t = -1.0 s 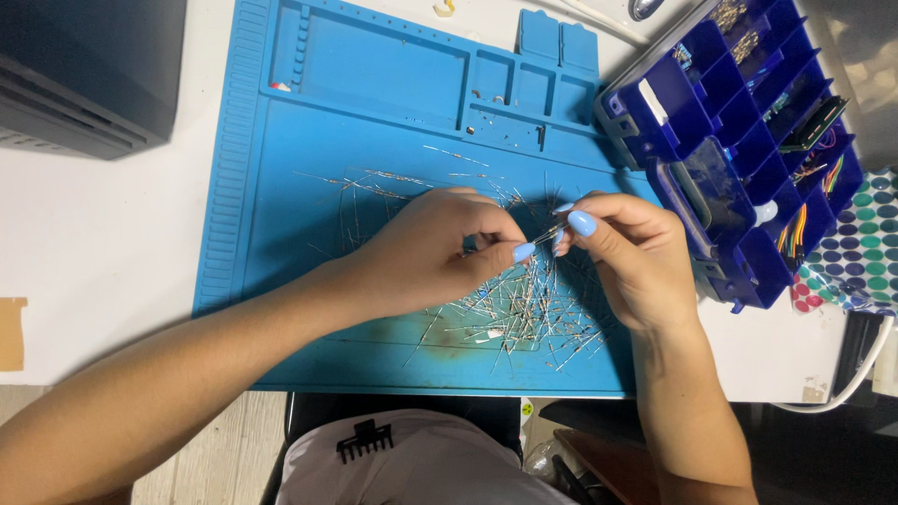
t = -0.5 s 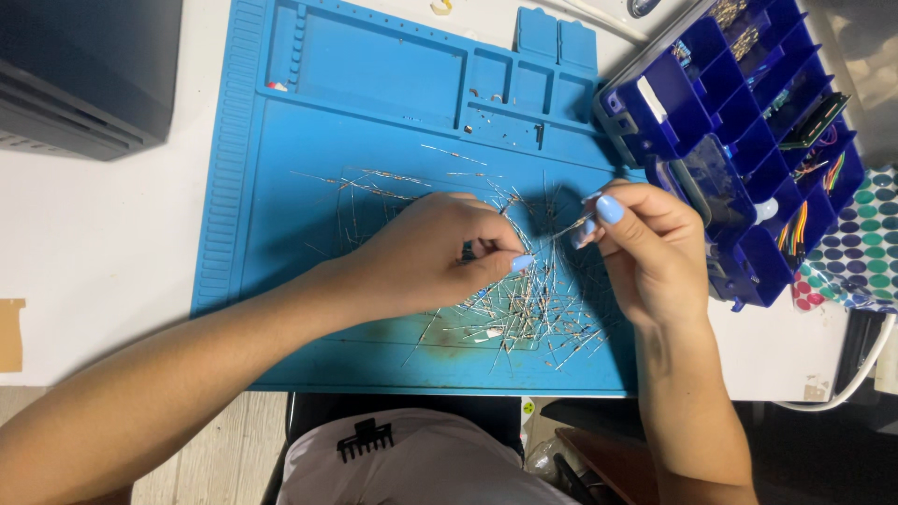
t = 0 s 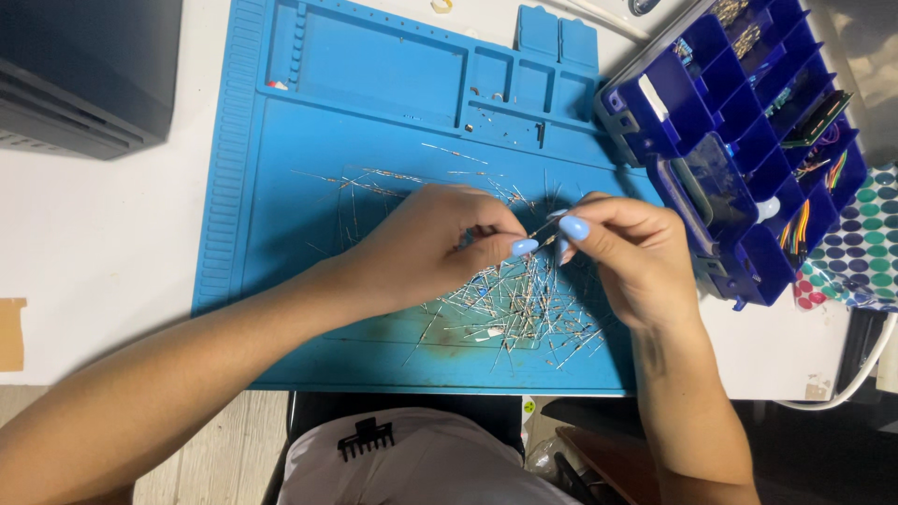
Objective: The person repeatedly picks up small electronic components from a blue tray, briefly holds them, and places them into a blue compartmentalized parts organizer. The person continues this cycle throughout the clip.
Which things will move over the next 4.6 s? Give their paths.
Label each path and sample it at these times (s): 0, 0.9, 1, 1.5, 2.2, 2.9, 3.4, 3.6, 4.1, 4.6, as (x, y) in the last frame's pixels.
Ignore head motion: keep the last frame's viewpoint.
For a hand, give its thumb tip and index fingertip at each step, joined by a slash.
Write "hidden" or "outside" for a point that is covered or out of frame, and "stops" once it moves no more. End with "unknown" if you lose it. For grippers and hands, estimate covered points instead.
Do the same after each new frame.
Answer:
small bunch of wire-lead components: (549, 231) (534, 244) (537, 250) (549, 244) hidden hidden hidden hidden hidden hidden
pile of loose wire-lead components: (516, 300) (516, 300) (516, 300) (516, 300) (516, 300) (516, 300) (518, 311) (532, 315) (531, 303) (480, 273)
left hand: (519, 237)/(516, 255) (523, 256)/(525, 279) (520, 262)/(515, 285) (531, 263)/(527, 285) (501, 210)/(504, 216) (482, 215)/(499, 194) (512, 296)/(541, 210) (511, 305)/(543, 212) (499, 248)/(513, 233) (458, 293)/(451, 251)
right hand: (568, 226)/(563, 229) (549, 232)/(545, 222) (549, 237)/(546, 223) (564, 226)/(559, 218) outside (526, 330)/(531, 264) (541, 362)/(554, 302) (546, 356)/(571, 292) (541, 355)/(545, 317) (515, 300)/(524, 267)

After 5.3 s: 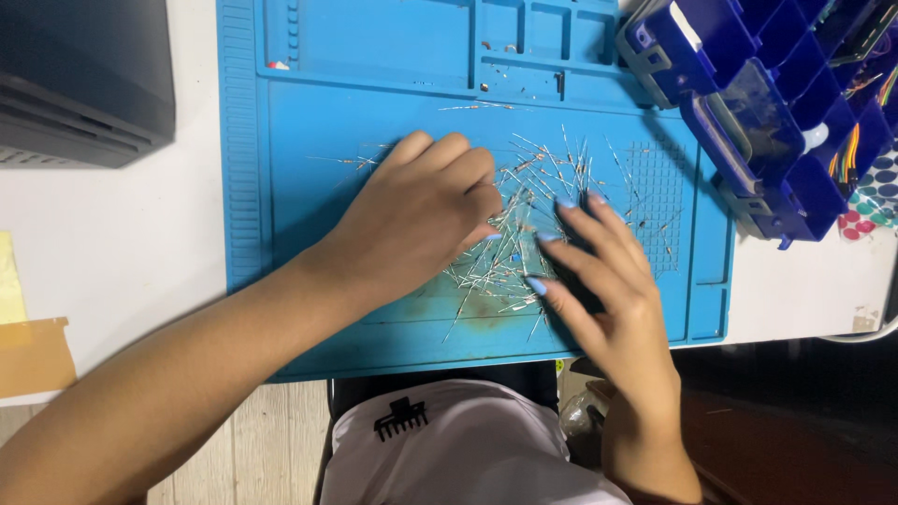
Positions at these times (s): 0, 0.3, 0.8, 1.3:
left hand: (482, 234)/(475, 217) (493, 237)/(489, 230) (469, 226)/(469, 229) (494, 284)/(493, 266)
right hand: (539, 284)/(542, 243) (553, 269)/(556, 245) (528, 253)/(530, 232) (564, 247)/(567, 247)

